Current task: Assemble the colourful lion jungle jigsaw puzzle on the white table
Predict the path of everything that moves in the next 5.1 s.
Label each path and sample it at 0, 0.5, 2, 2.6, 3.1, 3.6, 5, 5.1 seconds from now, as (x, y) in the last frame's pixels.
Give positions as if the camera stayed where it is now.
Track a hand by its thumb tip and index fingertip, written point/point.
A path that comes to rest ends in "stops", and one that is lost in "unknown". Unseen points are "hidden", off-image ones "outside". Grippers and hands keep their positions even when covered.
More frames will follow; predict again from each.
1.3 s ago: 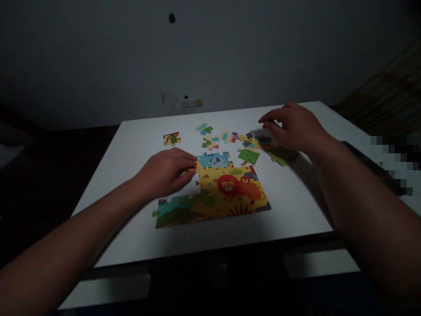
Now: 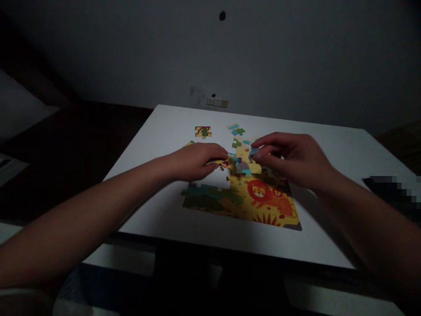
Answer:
yellow puzzle piece with blue figure: (247, 160) (217, 176) stops
left hand: (216, 166)/(231, 163) (218, 173)/(229, 169) (201, 140)/(206, 140) (206, 149)/(207, 141) (203, 145)/(204, 139) (202, 144)/(204, 140) (222, 191)/(240, 169) (222, 191)/(239, 169)
right hand: (252, 156)/(253, 151) (226, 174)/(228, 168) (260, 146)/(256, 139) (259, 146)/(249, 144) (263, 145)/(251, 142) (265, 149)/(253, 141) (289, 161)/(292, 152) (284, 169)/(285, 158)

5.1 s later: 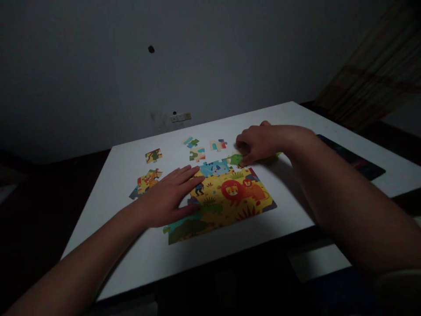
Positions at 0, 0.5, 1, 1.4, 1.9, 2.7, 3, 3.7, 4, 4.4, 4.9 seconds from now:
green foliage puzzle piece: (237, 160) (236, 160) (235, 158) (234, 159) (229, 141) stops
green and cream puzzle piece: hidden hidden hidden hidden hidden hidden (252, 145) (220, 177) (218, 177) (215, 169) (209, 165)
left hand: (195, 206)/(204, 179) (193, 207)/(204, 180) (194, 208)/(203, 180) (194, 208)/(204, 180) (193, 206)/(203, 180) (193, 205)/(202, 180) (192, 206)/(202, 180) (192, 205)/(202, 181) (191, 204)/(201, 180) (191, 202)/(200, 182) (187, 186)/(196, 177)
right hand: (242, 162)/(241, 151) (239, 169)/(224, 153) (229, 155)/(216, 147) (229, 159)/(217, 155) (230, 136)/(225, 134) unknown

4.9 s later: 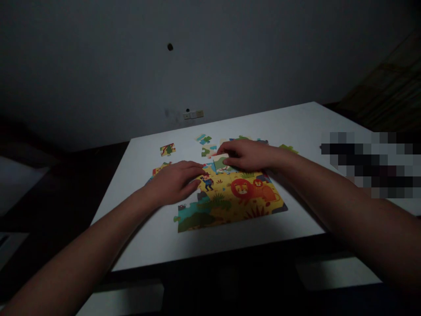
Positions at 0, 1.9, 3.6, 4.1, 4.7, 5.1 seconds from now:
green and cream puzzle piece: (220, 162) (178, 171) stops
blue and cream puzzle piece: hidden hidden (237, 183) (232, 188) (232, 197) (237, 159)
left hand: (198, 181)/(207, 173) (177, 174)/(178, 168) (240, 191)/(223, 167) (233, 199)/(225, 171) (224, 191)/(226, 175) (228, 195)/(232, 186)

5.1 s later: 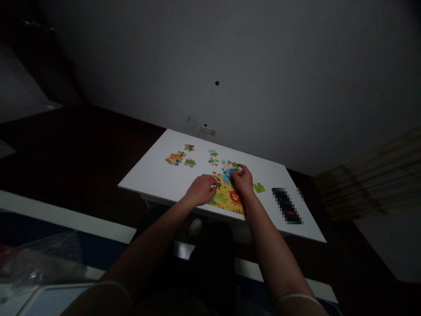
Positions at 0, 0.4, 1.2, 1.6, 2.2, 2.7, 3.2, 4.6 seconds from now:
green and teal puzzle piece: (259, 187) (259, 187) (257, 184) (257, 186) (240, 176) (240, 176) (238, 177) hidden
left hand: (214, 188)/(218, 185) (219, 181)/(220, 179) (227, 182)/(227, 173) stops
right hand: (230, 171)/(234, 167) (228, 171)/(230, 170) (258, 176)/(258, 175) (255, 186)/(257, 183) (243, 174)/(245, 171) (244, 178)/(244, 180) (243, 179)/(243, 178) unknown

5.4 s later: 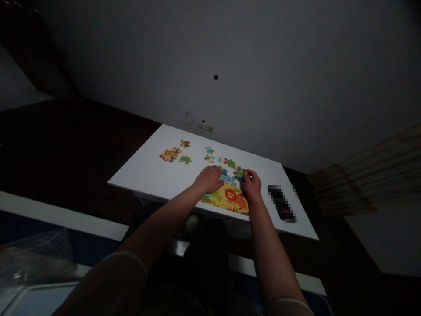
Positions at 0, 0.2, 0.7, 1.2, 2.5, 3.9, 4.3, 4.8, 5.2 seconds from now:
green and teal puzzle piece: (239, 174) (239, 174) (238, 176) hidden (241, 182) (241, 182) (243, 179) (239, 178) (221, 166)
left hand: (223, 181)/(224, 174) (223, 181)/(224, 174) (223, 181)/(224, 174) (223, 181)/(224, 174) (222, 181)/(224, 173) (222, 181)/(224, 174) (221, 176)/(224, 173) (233, 177)/(235, 168) (220, 165)/(220, 165)

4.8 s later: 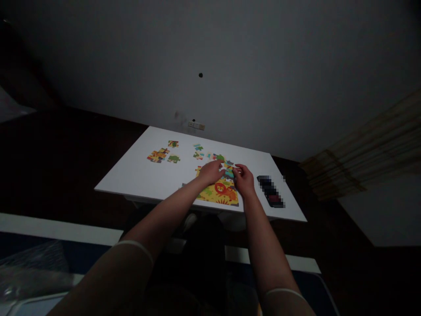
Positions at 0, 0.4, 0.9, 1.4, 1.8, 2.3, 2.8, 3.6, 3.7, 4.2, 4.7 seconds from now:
green and teal puzzle piece: (229, 172) (210, 163) (188, 167) stops
left hand: (223, 172)/(225, 163) (209, 162)/(209, 162) (184, 166)/(186, 160) (185, 167)/(185, 165) stops

